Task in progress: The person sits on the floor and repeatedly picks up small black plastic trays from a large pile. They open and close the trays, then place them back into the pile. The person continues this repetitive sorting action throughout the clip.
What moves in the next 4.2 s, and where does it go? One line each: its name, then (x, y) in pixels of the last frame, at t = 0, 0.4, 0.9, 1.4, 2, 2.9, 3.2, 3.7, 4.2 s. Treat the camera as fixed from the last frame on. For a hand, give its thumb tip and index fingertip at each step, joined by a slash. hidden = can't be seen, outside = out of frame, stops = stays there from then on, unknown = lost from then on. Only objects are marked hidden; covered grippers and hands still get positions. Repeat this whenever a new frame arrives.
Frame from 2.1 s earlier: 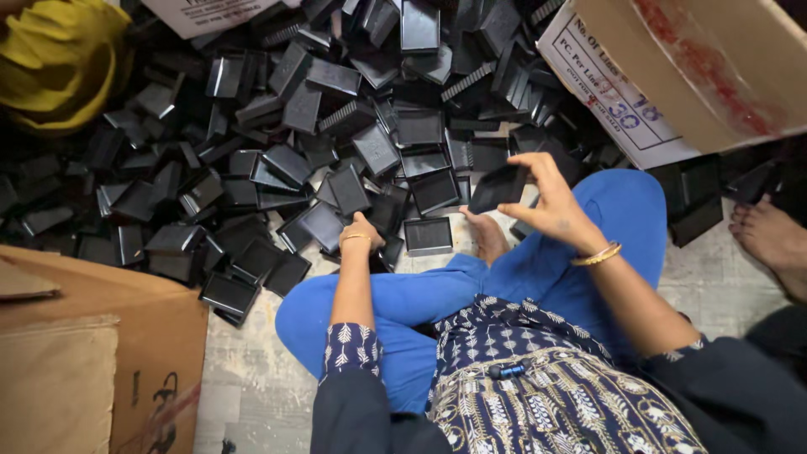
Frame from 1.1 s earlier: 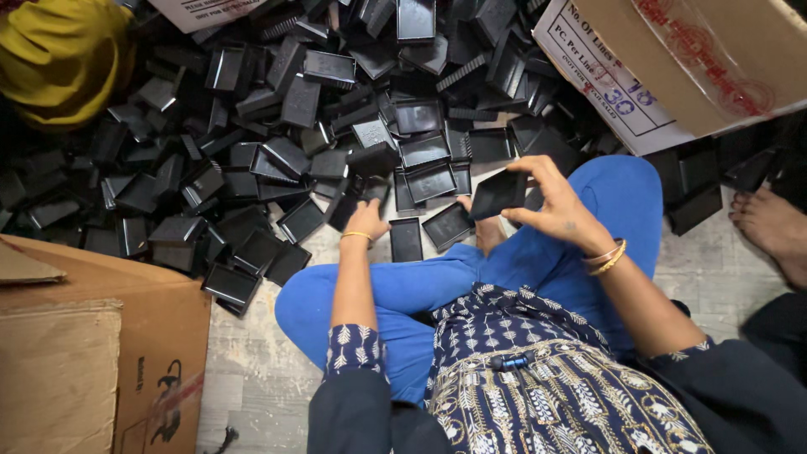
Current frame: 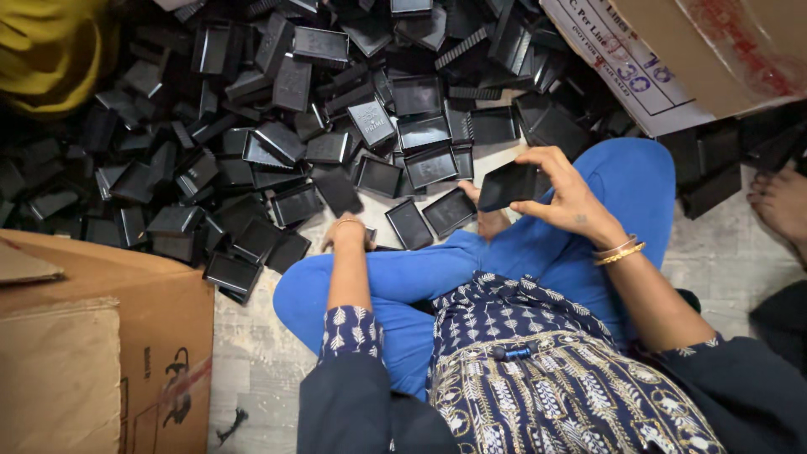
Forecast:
black plastic tray lid: (507, 185) (507, 185) (502, 182) (499, 180) (470, 193) (466, 197) (461, 196) hidden hidden
ribbed black plastic tray: (409, 224) (409, 224) (416, 217) (407, 213) (449, 195) (437, 203) (449, 188) hidden hidden
left hand: (370, 244)/(351, 229) (371, 235)/(358, 222) (388, 219)/(388, 218) (399, 207)/(397, 212) (467, 216)/(455, 193) (475, 240)/(457, 192) (448, 220)/(434, 193) (361, 179)/(349, 165) (360, 143)/(349, 134)
right hand: (515, 208)/(519, 161) (514, 206)/(518, 158) (510, 204)/(513, 157) (507, 198)/(508, 153) (474, 215)/(464, 173) (472, 214)/(462, 162) (483, 198)/(474, 173) (601, 23)/outside (450, 151)/(444, 133)

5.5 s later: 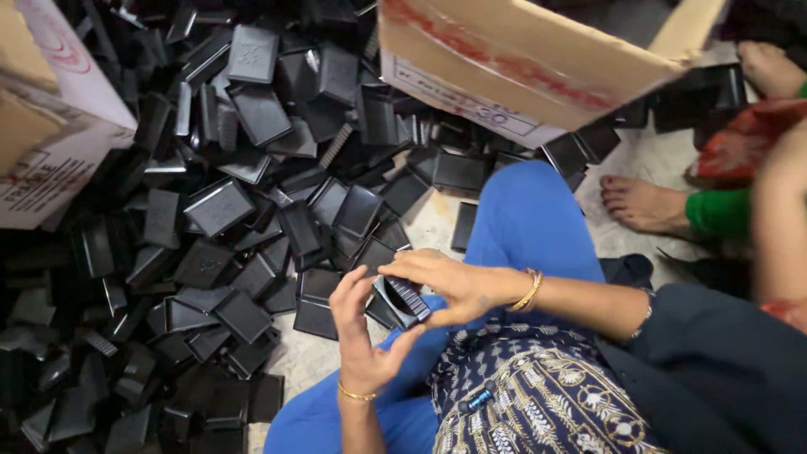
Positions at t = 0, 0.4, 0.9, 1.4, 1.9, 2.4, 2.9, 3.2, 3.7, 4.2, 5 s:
ribbed black plastic tray: (407, 299) (436, 338) (441, 343) (448, 353) (444, 350) (435, 321) hidden hidden hidden hidden hidden
black plastic tray lid: (385, 306) (421, 345) (425, 349) (431, 362) (428, 360) (428, 319) hidden hidden hidden hidden hidden
ribbed black plastic tray: hidden hidden hidden hidden hidden hidden hidden hidden (388, 121) (412, 200) (401, 128)
left hand: (422, 326)/(368, 280) (439, 374)/(397, 315) (444, 382)/(407, 318) (449, 391)/(412, 328) (459, 394)/(421, 323) (424, 347)/(399, 320) (360, 328)/(329, 313) (350, 287)/(334, 272) (340, 257)/(329, 244) (401, 246)/(396, 218) (268, 67)/(259, 64)
right hand: (425, 325)/(386, 266) (447, 365)/(416, 294) (449, 383)/(417, 305) (463, 389)/(426, 304) (462, 385)/(433, 303) (471, 297)/(450, 268) (505, 80)/(527, 39) (404, 160)/(389, 118) (369, 129)/(375, 112) (423, 192)/(410, 178) (415, 131)/(421, 97)

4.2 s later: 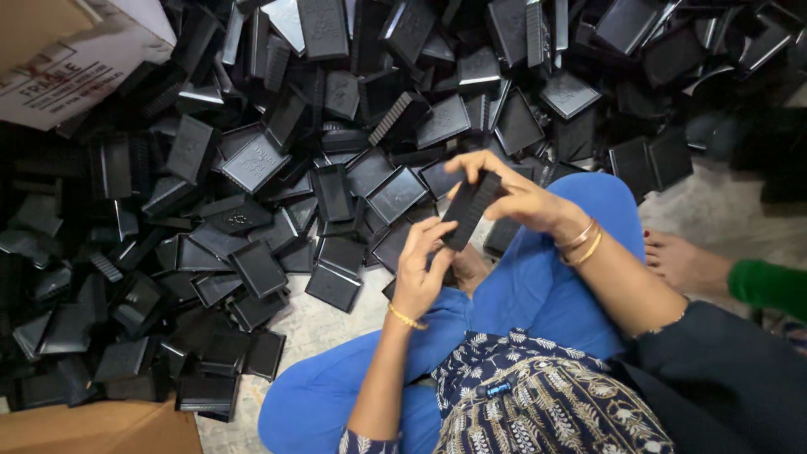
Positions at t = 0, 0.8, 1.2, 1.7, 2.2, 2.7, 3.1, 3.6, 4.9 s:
ribbed black plastic tray: (470, 209) (469, 126) (450, 158) (436, 195) (437, 200) (404, 205) hidden hidden hidden
black plastic tray lid: hidden (290, 7) (433, 184) (415, 230) (420, 209) (399, 199) hidden hidden hidden
black plastic tray: hidden hidden hidden hidden hidden hidden (493, 101) (386, 216) (337, 275)
left hand: (447, 252)/(448, 222) (340, 25)/(330, 19) (439, 200)/(421, 180) (440, 235)/(411, 200) (458, 228)/(425, 188) (392, 234)/(376, 216) (360, 249)/(337, 234) (395, 231)/(368, 206) (345, 284)/(319, 266)
right hand: (485, 204)/(474, 186) (486, 133)/(498, 96) (452, 194)/(445, 131) (447, 219)/(427, 161) (449, 210)/(422, 157) (435, 197)/(428, 162) (464, 107)/(508, 82) (407, 249)/(395, 223) (447, 179)/(427, 165)

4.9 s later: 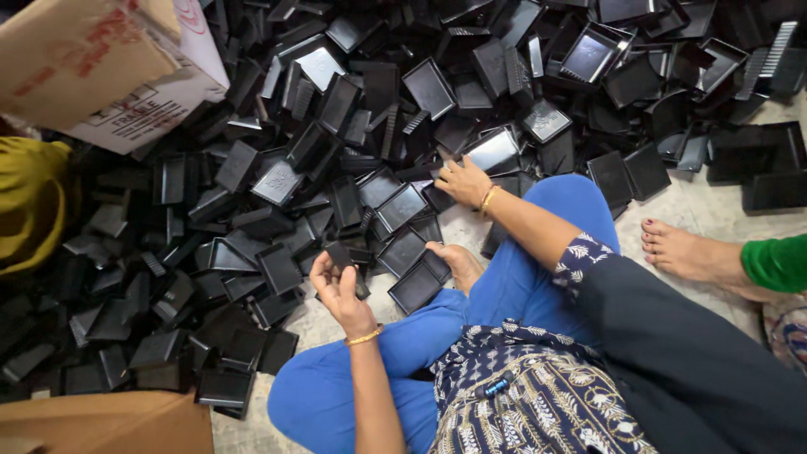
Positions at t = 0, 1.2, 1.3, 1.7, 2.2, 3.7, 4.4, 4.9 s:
black plastic tray: (343, 262) (430, 267) (432, 266) (452, 248) (403, 267) hidden hidden hidden
black plastic tray lid: (444, 189) (425, 262) (430, 262) hidden hidden hidden hidden hidden
ribbed black plastic tray: hidden (338, 271) (338, 271) (352, 260) (385, 279) hidden hidden hidden
ribbed black plastic tray: hidden hidden hidden hidden hidden (597, 140) (573, 172) (564, 178)
left hand: (349, 269)/(327, 255) (426, 289)/(406, 265) (424, 293)/(407, 268) (354, 261)/(341, 247) (402, 296)/(363, 263) (402, 293)/(390, 270) (491, 267)/(516, 241) (445, 193)/(444, 169)
right hand: (443, 190)/(425, 178) (451, 263)/(435, 231) (455, 260)/(445, 242) (456, 253)/(451, 231) (427, 278)/(423, 249) (589, 174)/(587, 161) (568, 209)/(584, 183) (554, 210)/(575, 179)

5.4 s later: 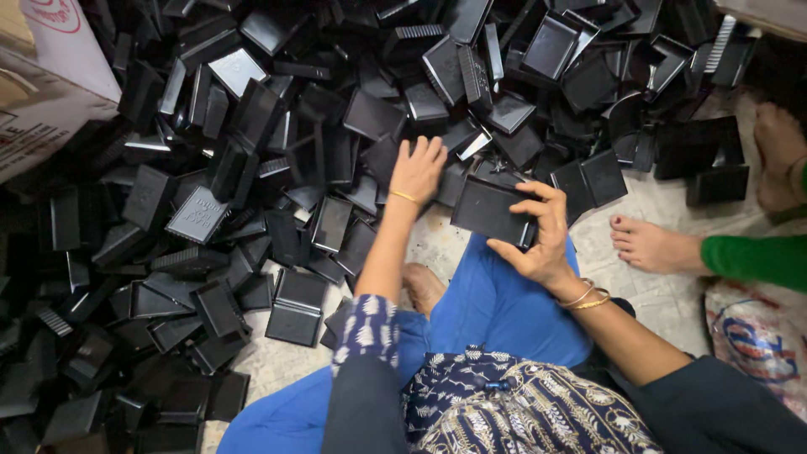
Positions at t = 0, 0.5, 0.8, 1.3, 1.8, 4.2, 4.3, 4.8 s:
ribbed black plastic tray: (494, 211) (491, 222) (452, 297) (455, 349) (431, 322) hidden hidden hidden
black plastic tray lid: (422, 145) (397, 182) (432, 315) (435, 356) (427, 316) hidden hidden hidden
left hand: (436, 168)/(439, 146) (418, 232)/(416, 203) (457, 335)/(446, 280) (470, 390)/(437, 375) (408, 357)/(388, 336) (400, 349)/(358, 331) (400, 351)/(360, 333) (459, 381)/(435, 364)
right hand: (490, 241)/(518, 206) (479, 248)/(511, 194) (450, 326)/(443, 259) (450, 369)/(447, 290) (454, 311)/(444, 277) unknown

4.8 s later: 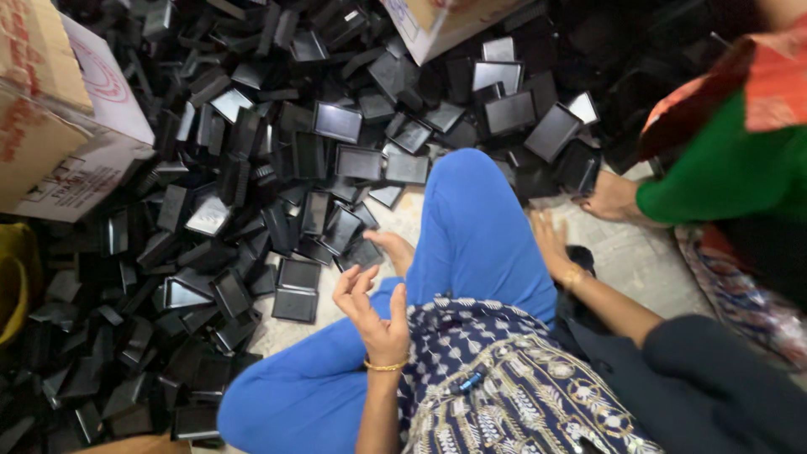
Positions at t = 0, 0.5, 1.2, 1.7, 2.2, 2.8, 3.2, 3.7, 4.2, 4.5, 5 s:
black plastic tray: hidden hidden hidden hidden hidden hidden hidden hidden (397, 228) (396, 228) (336, 256)
left hand: (399, 288)/(372, 269) (404, 344)/(375, 332) (408, 364)/(385, 355) (393, 351)/(373, 340) (379, 351)/(360, 340) (367, 353)/(352, 340) (351, 341)/(340, 328) (335, 324)/(322, 317) (405, 252)/(407, 220) (395, 238)/(387, 212) (341, 259)/(326, 246)
right hand: (519, 235)/(520, 204) (498, 186)/(505, 167) (487, 260)/(473, 245) (458, 261)/(447, 246) (446, 274)/(436, 261) (426, 301)/(416, 290) (404, 310)/(396, 302) (451, 201)/(440, 198) (430, 188)/(426, 182) (442, 237)/(432, 232) (419, 243)/(411, 242)

